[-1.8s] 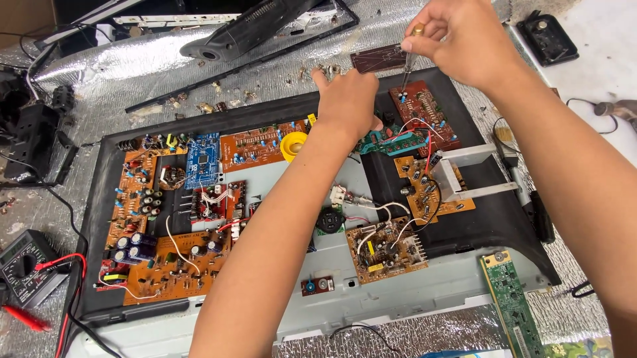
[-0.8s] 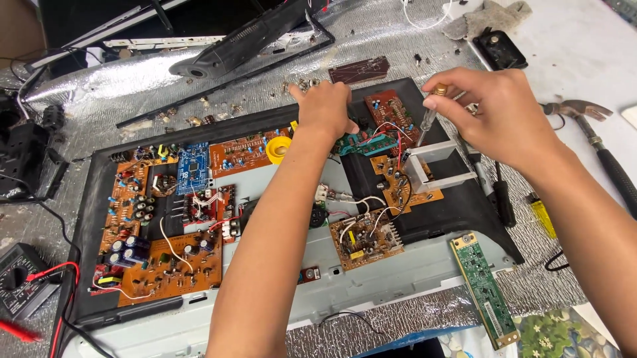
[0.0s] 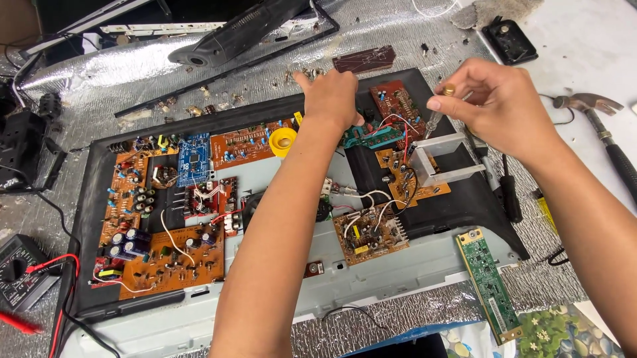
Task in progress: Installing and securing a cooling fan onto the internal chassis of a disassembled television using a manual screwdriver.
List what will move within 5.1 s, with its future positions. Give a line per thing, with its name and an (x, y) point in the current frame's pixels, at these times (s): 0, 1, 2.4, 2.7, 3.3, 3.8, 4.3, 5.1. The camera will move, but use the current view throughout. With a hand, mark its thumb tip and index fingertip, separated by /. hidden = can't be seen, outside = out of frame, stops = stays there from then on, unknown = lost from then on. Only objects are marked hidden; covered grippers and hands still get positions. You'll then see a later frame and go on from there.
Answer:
clear-handled screwdriver with brass cap: (434, 118) (459, 131) (414, 213) (415, 214) (421, 243) (413, 236) (414, 234) (471, 231)
left hand: (362, 122)/(348, 105) (362, 123)/(349, 100) stops
right hand: (432, 105)/(440, 101) (461, 112)/(467, 102) (409, 220)/(412, 195) (411, 218)/(416, 192) (399, 261)/(395, 220) (399, 253)/(392, 218) (399, 252)/(394, 217) (458, 213)/(464, 216)

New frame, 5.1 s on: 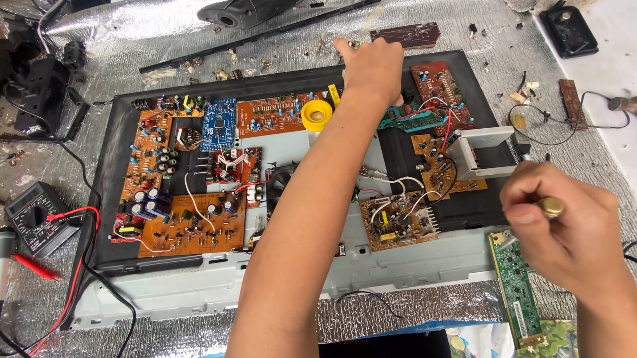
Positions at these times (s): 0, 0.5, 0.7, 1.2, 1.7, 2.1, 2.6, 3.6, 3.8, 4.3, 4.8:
clear-handled screwdriver with brass cap: (524, 230) (441, 282) (441, 299) (428, 328) (419, 324) (414, 327) (409, 329) stops
right hand: (514, 209)/(513, 213) (419, 296)/(437, 281) (415, 321)/(424, 304) (408, 327)/(404, 332) (426, 342)/(399, 329) (417, 339)/(395, 331) (411, 345)/(393, 332) (407, 348)/(391, 333) stops

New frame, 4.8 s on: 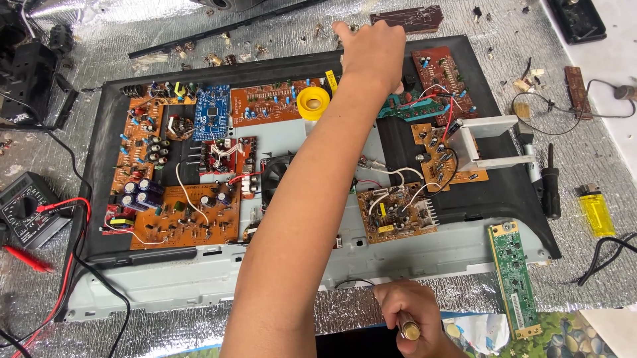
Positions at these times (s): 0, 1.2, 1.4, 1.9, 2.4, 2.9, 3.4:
clear-handled screwdriver with brass cap: (407, 325) (407, 325) (398, 322) (391, 327) (391, 328) (393, 325) (390, 318)
left hand: (400, 87)/(394, 50) (401, 87)/(393, 53) (401, 87)/(393, 54) (400, 86)/(394, 53) (401, 87)/(395, 53) (399, 85)/(396, 54) (433, 61)/(403, 52)
right hand: (406, 342)/(391, 326) (406, 342)/(392, 326) (392, 336)/(389, 325) (384, 337)/(384, 328) stops

